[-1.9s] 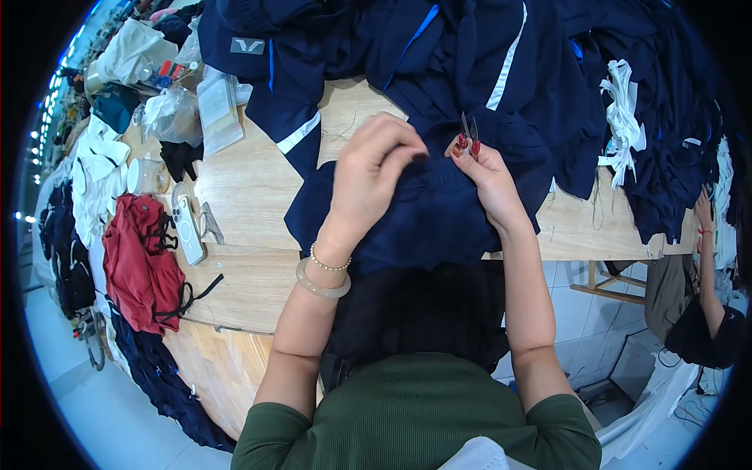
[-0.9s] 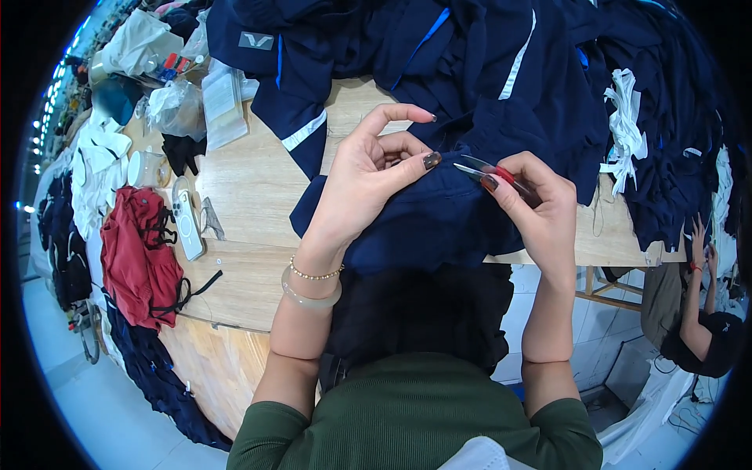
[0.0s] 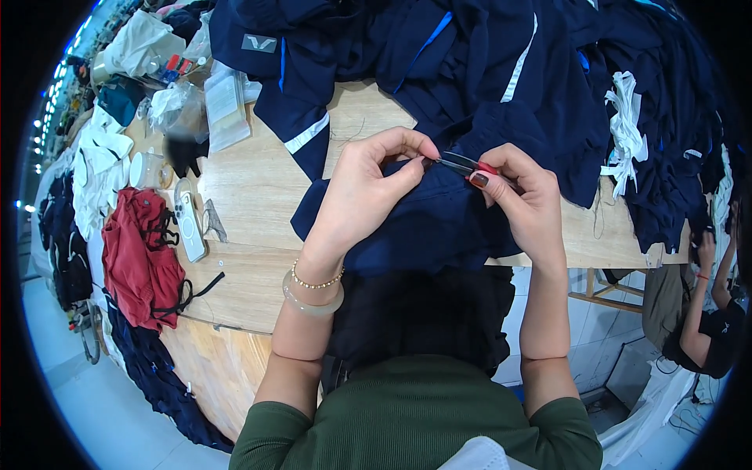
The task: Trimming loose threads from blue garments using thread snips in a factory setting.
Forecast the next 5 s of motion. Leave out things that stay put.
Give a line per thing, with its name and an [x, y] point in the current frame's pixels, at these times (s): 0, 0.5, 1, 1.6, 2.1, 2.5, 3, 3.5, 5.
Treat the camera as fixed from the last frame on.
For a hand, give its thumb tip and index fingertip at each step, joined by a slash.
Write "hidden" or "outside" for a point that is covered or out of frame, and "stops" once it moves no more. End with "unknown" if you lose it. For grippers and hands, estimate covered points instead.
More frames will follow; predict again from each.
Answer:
red-handled thread snips: [478, 169] [500, 162] [483, 166] [474, 164] [491, 159] [482, 158] [486, 159] [518, 156] [469, 133]
left hand: [421, 163]/[432, 156] [411, 164]/[429, 157] [418, 158]/[436, 148] [415, 160]/[432, 147] [418, 152]/[424, 122] [423, 155]/[426, 124] [422, 156]/[422, 123] [426, 157]/[426, 126] [385, 120]/[392, 120]
right hand: [476, 174]/[479, 176] [499, 174]/[501, 167] [478, 176]/[488, 160] [467, 175]/[479, 158] [485, 170]/[497, 152] [477, 170]/[491, 151] [481, 171]/[493, 152] [508, 148]/[516, 122] [471, 142]/[476, 128]

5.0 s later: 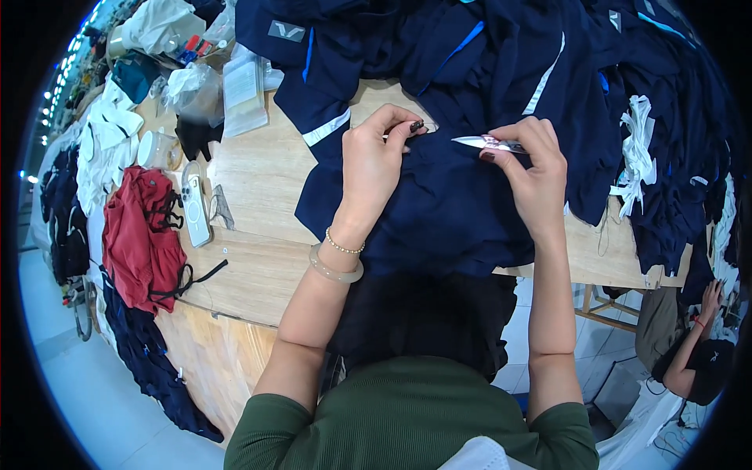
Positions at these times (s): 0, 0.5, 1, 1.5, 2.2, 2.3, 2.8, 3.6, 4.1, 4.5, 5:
navy blue track pants: [437, 209] [431, 212] [428, 208] [432, 211] [458, 172] [445, 175] [455, 201] [464, 203] stops
red-handled thread snips: [490, 143] [449, 137] [511, 104] [460, 140] hidden [720, 192] [568, 220] [542, 165] stops
left hand: [407, 123]/[414, 123] [406, 123]/[415, 125] [343, 105]/[342, 92] [367, 183]/[372, 152] [129, 167]/[159, 92] [201, 100]/[217, 65] [394, 188]/[415, 172] [450, 159]/[451, 158] [430, 145]/[424, 139] [441, 151]/[433, 143] [434, 153]/[433, 154]
right hand: [491, 152]/[497, 139] [453, 144]/[461, 134] [483, 110]/[484, 114] [455, 154]/[456, 163] [717, 179]/[708, 168] [682, 147]/[675, 133] [555, 211]/[543, 193] [522, 161]/[507, 160] unknown

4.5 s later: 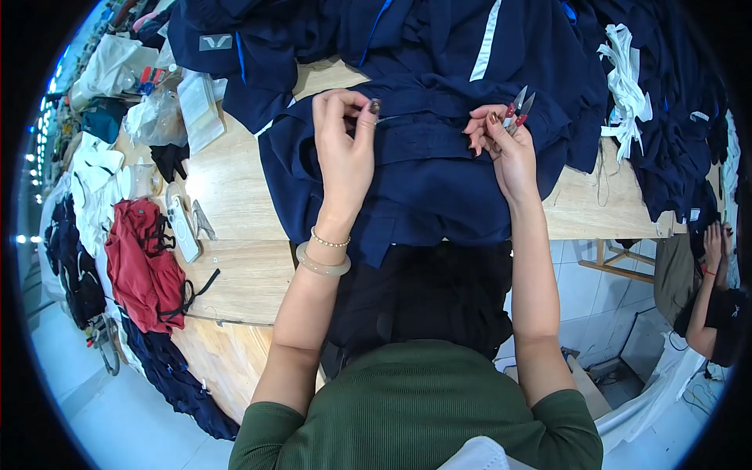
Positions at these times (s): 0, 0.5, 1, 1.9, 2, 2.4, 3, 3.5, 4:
red-handled thread snips: [517, 114] [519, 114] [519, 114] [516, 113] [516, 113] [515, 113] [478, 133] [469, 141] [462, 136]
left hand: [393, 118]/[382, 111] [390, 121]/[389, 123] [414, 141]/[405, 126] [303, 90]/[300, 92] [332, 98]/[326, 94] [422, 146]/[416, 138] [408, 129]/[409, 127] [409, 130]/[409, 126] [408, 118]/[409, 120]

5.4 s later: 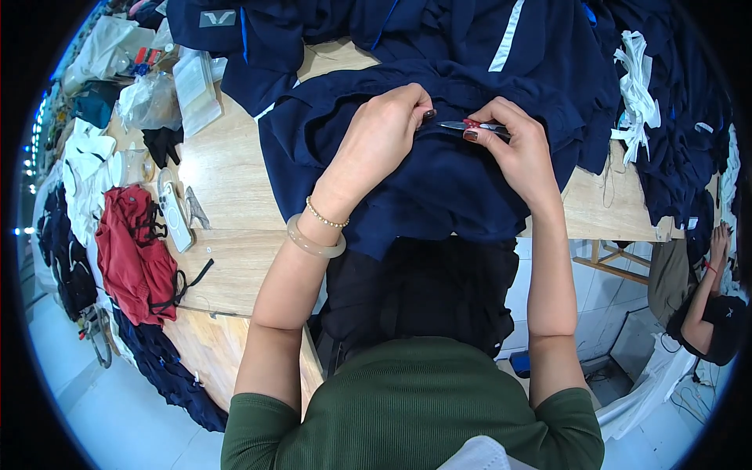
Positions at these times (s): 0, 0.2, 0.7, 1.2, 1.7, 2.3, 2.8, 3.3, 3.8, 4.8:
red-handled thread snips: [472, 126] [473, 125] [470, 122] [470, 123] [463, 122] [488, 114] [490, 114] [493, 133] [478, 134] [472, 129]
right hand: [475, 131]/[480, 123] [474, 132]/[479, 124] [473, 128]/[480, 121] [474, 128]/[478, 121] [468, 127]/[473, 120] [485, 123]/[490, 116] [485, 123]/[492, 116] [489, 138]/[496, 131] [475, 140]/[484, 133] [470, 136]/[477, 129]

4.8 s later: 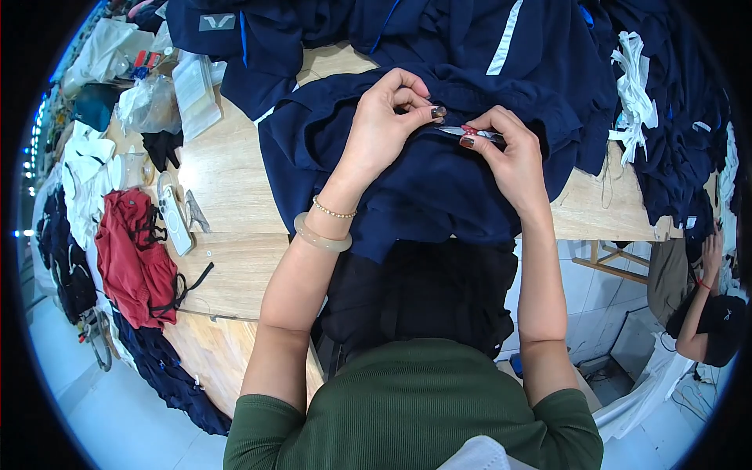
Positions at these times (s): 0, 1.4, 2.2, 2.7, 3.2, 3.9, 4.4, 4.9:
red-handled thread snips: [470, 132] [473, 122] [463, 123] [482, 108] [492, 110] [492, 112] [489, 132] [478, 139]
left hand: [433, 110]/[425, 98] [426, 93]/[414, 88] [427, 96]/[415, 89] [430, 116]/[419, 107] [432, 132]/[429, 123] [434, 127]/[430, 122] [430, 116]/[433, 106] [429, 120]/[430, 116]
right hand: [468, 139]/[475, 132] [477, 129]/[483, 123] [467, 129]/[475, 123] [480, 118]/[485, 109] [490, 118]/[490, 108] [491, 118]/[490, 111] [485, 139]/[491, 131] [479, 145]/[485, 136]

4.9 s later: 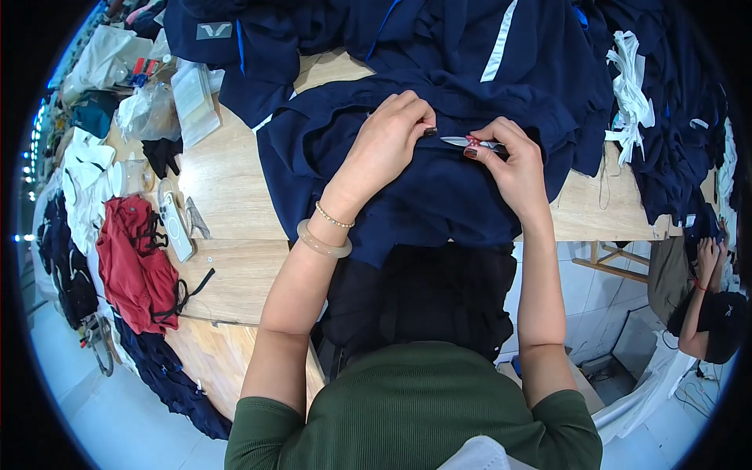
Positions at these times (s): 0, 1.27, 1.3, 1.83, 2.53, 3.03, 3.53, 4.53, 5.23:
red-handled thread snips: [474, 143] [491, 121] [493, 120] [490, 121] [486, 124] [486, 124] [484, 126] [464, 118] [468, 121]
left hand: [425, 125]/[425, 121] [335, 84]/[337, 84] [343, 85]/[343, 84] [421, 111]/[421, 105] [428, 130]/[426, 121] [423, 122]/[421, 118] [419, 115]/[418, 113] [420, 106]/[417, 106] [421, 105]/[416, 105]
right hand: [475, 149]/[481, 140] [489, 131]/[488, 123] [491, 130]/[490, 122] [490, 128]/[489, 120] [484, 131]/[485, 123] [483, 132]/[483, 124] [477, 133]/[480, 126] [467, 125]/[474, 117] [469, 128]/[477, 120]

